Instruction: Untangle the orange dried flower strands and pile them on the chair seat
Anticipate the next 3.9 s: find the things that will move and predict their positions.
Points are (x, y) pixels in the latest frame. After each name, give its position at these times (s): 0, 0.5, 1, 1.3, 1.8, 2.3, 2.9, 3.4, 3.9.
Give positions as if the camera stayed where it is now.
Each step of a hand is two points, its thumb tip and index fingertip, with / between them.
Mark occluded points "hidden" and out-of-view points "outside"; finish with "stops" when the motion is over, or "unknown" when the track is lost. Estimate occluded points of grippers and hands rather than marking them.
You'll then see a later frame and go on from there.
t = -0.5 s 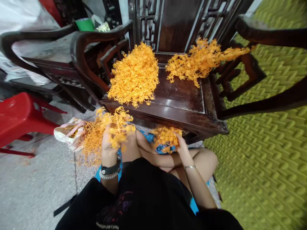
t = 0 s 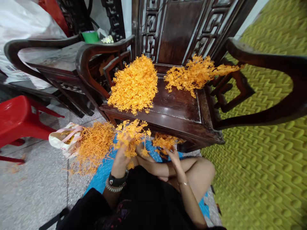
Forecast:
orange dried flower strand: (132, 135) (146, 147) (167, 150) (145, 158) (150, 154) (149, 165) (153, 160) (144, 166) (161, 164)
right hand: (162, 143)/(164, 142) (155, 151)/(152, 162) (193, 144)/(193, 151) (197, 158)/(176, 152) (150, 153)/(148, 158) (158, 167)/(161, 183) (160, 155)/(166, 170) (150, 175)/(163, 188) (176, 163)/(178, 180)

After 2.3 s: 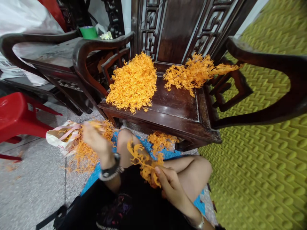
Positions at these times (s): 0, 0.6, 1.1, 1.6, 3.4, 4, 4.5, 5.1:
orange dried flower strand: (146, 164) (151, 158) (141, 164) (158, 162) (190, 154) (167, 149) (206, 160) (196, 143)
left hand: (89, 128)/(98, 132) (144, 139)/(145, 130) (107, 131)/(116, 150) unknown
right hand: (156, 165)/(158, 181) (157, 153)/(163, 168) (147, 173)/(160, 186) (173, 161)/(175, 178) (204, 151)/(198, 160) (177, 148)/(181, 167) (233, 157)/(231, 169) (240, 129)/(226, 146)

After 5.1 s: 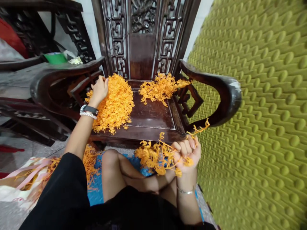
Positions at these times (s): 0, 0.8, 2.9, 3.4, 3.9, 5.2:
orange dried flower strand: (170, 153) (167, 163) (144, 169) (141, 173) (143, 151) (149, 183)
left hand: (110, 81)/(107, 80) (161, 151)/(161, 159) (96, 175)/(102, 183) (143, 159)/(145, 167) (138, 160)/(140, 161) (50, 161)/(64, 162)
right hand: (197, 134)/(193, 150) (169, 145)/(162, 138) (155, 160)/(149, 170) (145, 174)/(137, 163) (139, 167)/(137, 168) (157, 165)/(164, 177)

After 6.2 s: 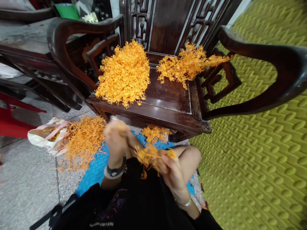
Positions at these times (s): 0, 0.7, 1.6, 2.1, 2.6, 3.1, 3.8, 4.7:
orange dried flower strand: (153, 157) (153, 154) (168, 154) (170, 133) (172, 138) (176, 145) (167, 143) (198, 140)
right hand: (164, 151)/(167, 164) (156, 147)/(163, 161) (176, 147)/(172, 161) (170, 126)/(167, 122) (175, 131)/(171, 130) (182, 136)/(176, 134) (165, 137)/(165, 143) (210, 129)/(198, 135)

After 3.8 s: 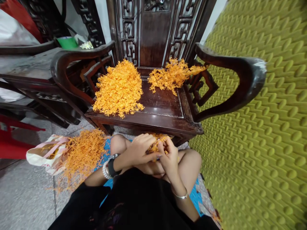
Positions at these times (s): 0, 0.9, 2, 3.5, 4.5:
orange dried flower strand: (161, 147) (187, 141) (164, 156) (180, 192) (201, 155)
left hand: (162, 150)/(155, 147) (110, 89)/(110, 89) (157, 151)/(160, 153) unknown
right hand: (158, 141)/(159, 147) (194, 129)/(187, 136) (189, 127)/(183, 126) (163, 190)/(171, 203) (197, 156)/(190, 156)

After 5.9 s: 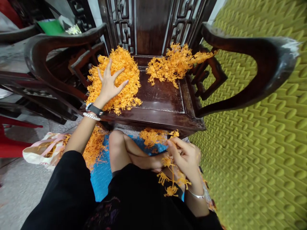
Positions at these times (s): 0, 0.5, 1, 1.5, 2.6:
orange dried flower strand: (173, 171) (186, 180) (214, 187) (182, 186) (184, 165)
left hand: (129, 80)/(125, 69) (152, 160)/(158, 148) (118, 167)/(108, 171) (146, 171)/(145, 168) (121, 86)/(121, 86)
right hand: (168, 141)/(167, 149) (157, 158)/(163, 165) (179, 172)/(183, 179) (150, 183)/(156, 176) (164, 151)/(171, 161)

